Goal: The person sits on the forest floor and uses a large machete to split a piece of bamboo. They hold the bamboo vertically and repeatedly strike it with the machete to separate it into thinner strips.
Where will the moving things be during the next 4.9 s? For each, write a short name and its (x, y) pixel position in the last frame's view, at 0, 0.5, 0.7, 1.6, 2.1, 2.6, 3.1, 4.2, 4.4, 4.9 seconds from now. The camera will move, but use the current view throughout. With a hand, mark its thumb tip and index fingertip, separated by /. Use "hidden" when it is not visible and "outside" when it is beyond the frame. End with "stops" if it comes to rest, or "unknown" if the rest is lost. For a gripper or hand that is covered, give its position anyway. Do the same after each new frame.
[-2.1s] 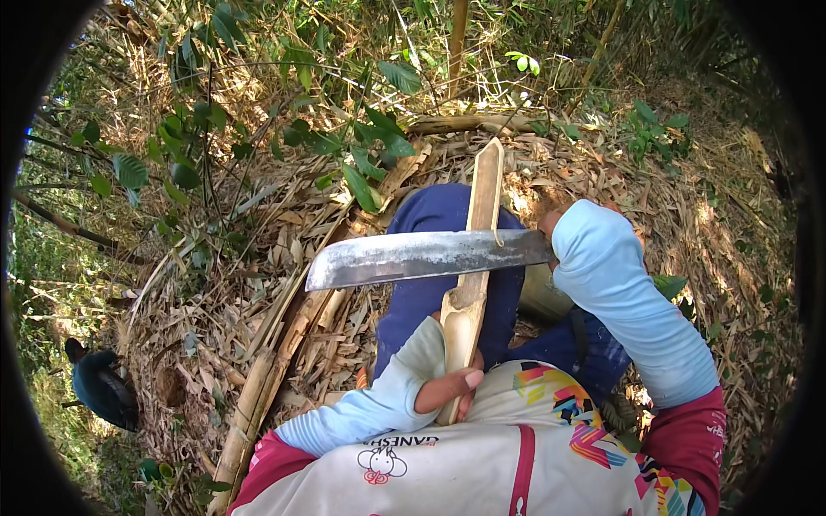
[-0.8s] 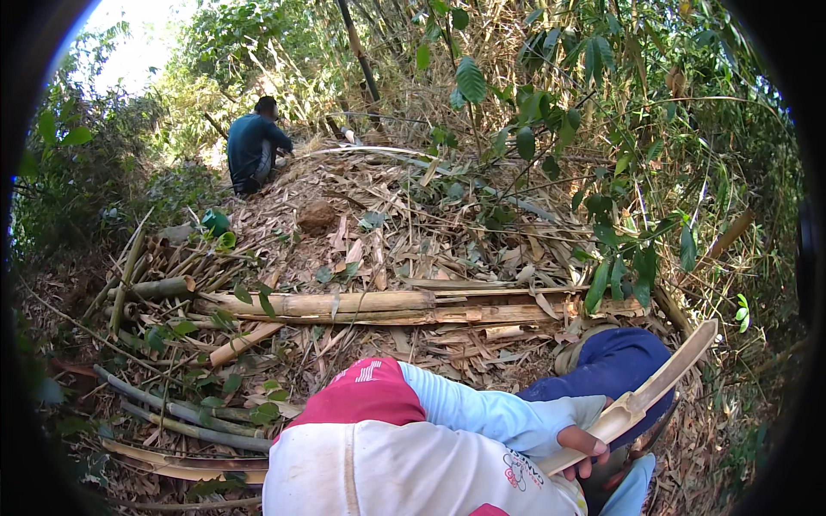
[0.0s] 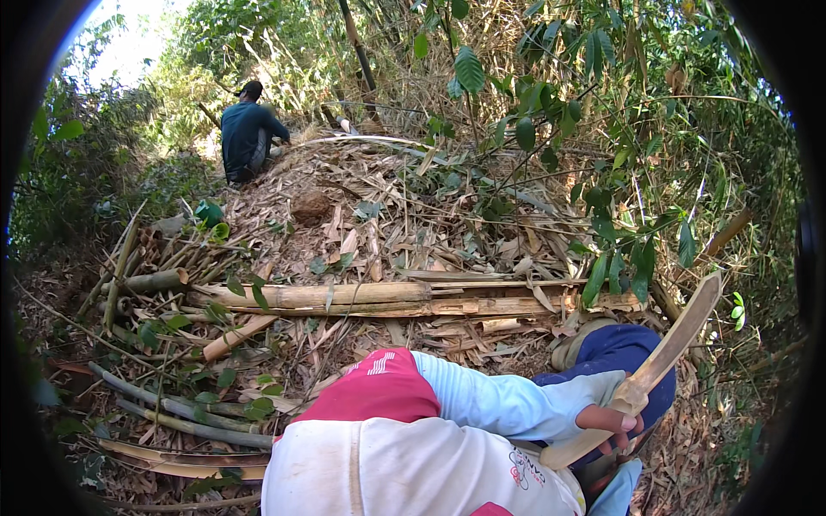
large steel machete: (733, 384) (407, 298) (410, 300) hidden hidden hidden hidden hidden hidden hidden
left hand: (631, 423)/(640, 398) (642, 434)/(651, 410) (642, 442)/(649, 416) (640, 451)/(630, 443) (619, 459)/(622, 450) (597, 458)/(610, 454) (604, 458)/(614, 452) (600, 458)/(636, 425) (602, 459)/(637, 424) (615, 458)/(646, 416)
right hand: (646, 450)/(655, 447) (641, 454)/(648, 452) (641, 454)/(649, 453) (670, 475)/(677, 473) (630, 468)/(653, 448) (643, 450)/(656, 439) (649, 440)/(654, 436) (664, 436)/(678, 424) (666, 443)/(680, 436) (667, 454)/(673, 443)

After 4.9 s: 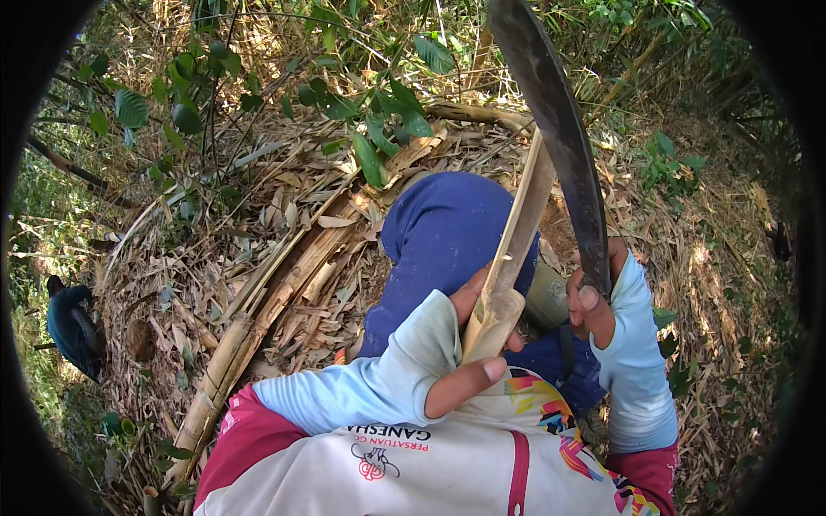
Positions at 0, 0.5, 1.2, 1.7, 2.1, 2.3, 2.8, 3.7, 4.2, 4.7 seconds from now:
left hand: (500, 364)/(505, 269) (505, 346)/(523, 301) (511, 350)/(524, 307) (510, 348)/(530, 312) (514, 347)/(527, 314) (517, 347)/(528, 316) (515, 349)/(526, 315) (522, 349)/(533, 328) (511, 350)/(523, 317) (512, 345)/(521, 337)
right hand: (577, 289)/(578, 259) (582, 273)/(572, 271) (575, 253)/(574, 264) (570, 261)/(570, 279) (566, 258)/(563, 270) (558, 282)/(570, 296) (552, 287)/(573, 308) (550, 313)/(574, 311) (593, 261)/(588, 299) (581, 276)/(597, 288)

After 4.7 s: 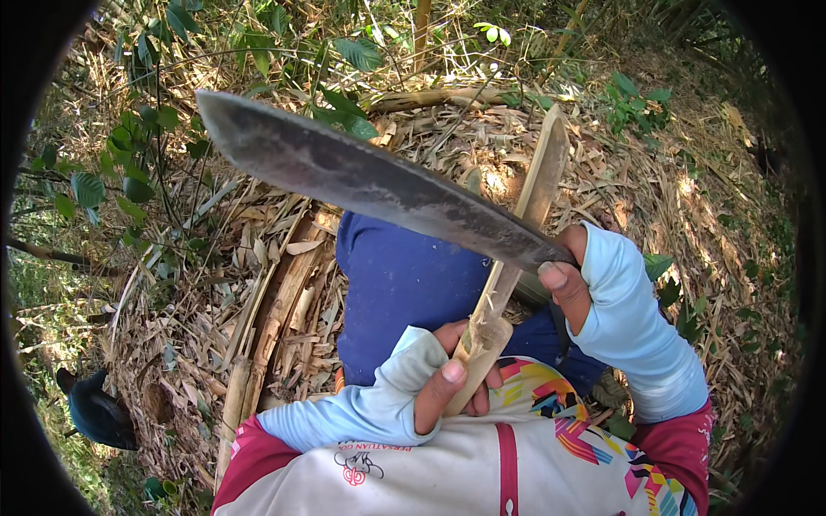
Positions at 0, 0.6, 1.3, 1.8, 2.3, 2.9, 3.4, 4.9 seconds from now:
left hand: (469, 362)/(494, 336) (469, 369)/(493, 350) (459, 359)/(495, 354) (456, 357)/(492, 361) (457, 358)/(493, 357) (457, 359)/(493, 356) (458, 361)/(493, 357) (446, 358)/(487, 355)
right hand: (538, 268)/(565, 272) (538, 290)/(568, 290) (546, 292)/(573, 293) (556, 298)/(586, 306) (558, 310)/(587, 309) (582, 290)/(611, 294) (602, 289)/(625, 298) (609, 319)/(635, 322)

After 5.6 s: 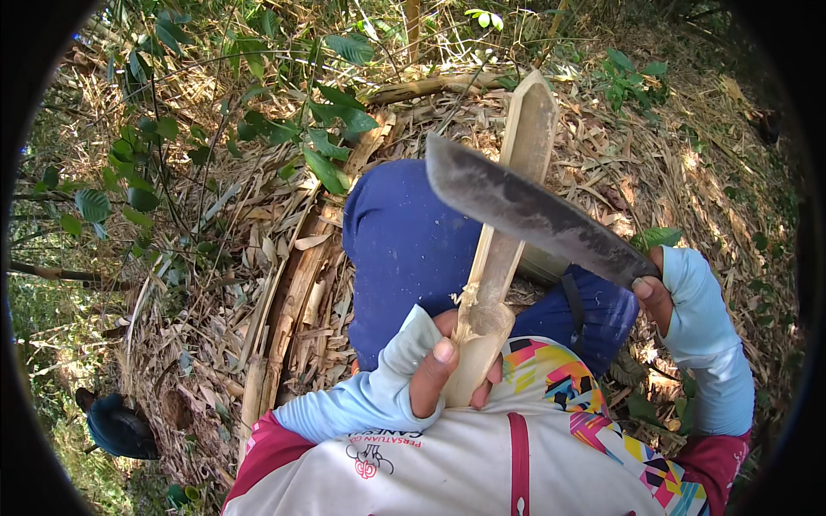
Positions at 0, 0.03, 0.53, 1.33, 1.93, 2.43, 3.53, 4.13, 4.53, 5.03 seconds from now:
left hand: (446, 335)/(497, 328) (445, 335)/(497, 327) (447, 335)/(496, 324) (441, 337)/(494, 330) (442, 341)/(493, 327) (440, 335)/(492, 330) (444, 339)/(494, 328) (445, 339)/(495, 329) (459, 351)/(489, 332) (439, 338)/(488, 326)
right hand: (627, 293)/(658, 297) (629, 289)/(660, 295) (646, 300)/(673, 310) (643, 325)/(672, 322) (665, 329)/(688, 324) (662, 331)/(688, 335) (661, 325)/(689, 326) (657, 334)/(685, 335) (660, 341)/(691, 341) (683, 355)/(692, 288)

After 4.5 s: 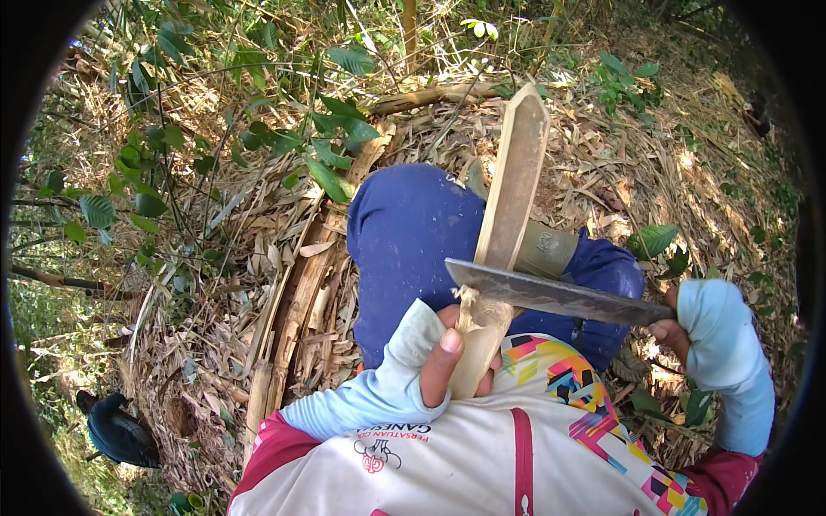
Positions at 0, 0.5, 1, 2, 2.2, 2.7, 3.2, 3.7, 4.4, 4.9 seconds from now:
left hand: (462, 336)/(490, 324) (442, 325)/(488, 318) (439, 329)/(481, 302) (482, 360)/(514, 345) (502, 362)/(518, 350) (509, 365)/(525, 361) (504, 340)/(507, 308) (502, 343)/(509, 310) (491, 345)/(516, 323) (480, 346)/(515, 347)
right hand: (656, 323)/(686, 321) (678, 333)/(684, 270) (628, 357)/(640, 292) (617, 357)/(606, 315) (622, 356)/(613, 321) (605, 352)/(589, 326) (538, 296)/(564, 261) (512, 293)/(527, 269) (513, 296)/(528, 281) (593, 338)/(588, 304)

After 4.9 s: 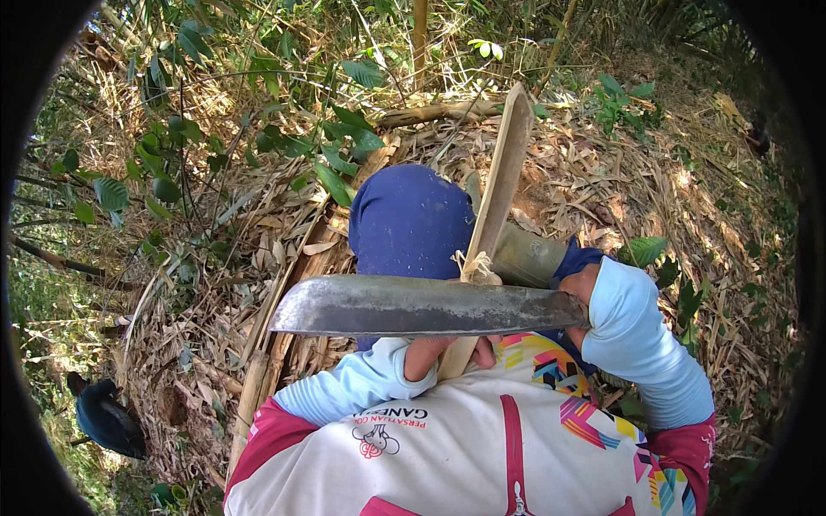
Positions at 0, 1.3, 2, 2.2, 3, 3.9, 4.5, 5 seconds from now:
left hand: (464, 317)/(498, 328) (486, 336)/(501, 346) (471, 308)/(486, 302) (460, 304)/(482, 298) (440, 305)/(489, 305) (448, 284)/(440, 252) (379, 279)/(371, 270) (434, 282)/(428, 278)
right hand: (573, 325)/(566, 290) (581, 341)/(572, 319) (481, 276)/(502, 245) (488, 259)/(503, 236) (557, 308)/(575, 262) (482, 210)/(513, 162) (489, 205)/(516, 159) (482, 212)/(510, 165)

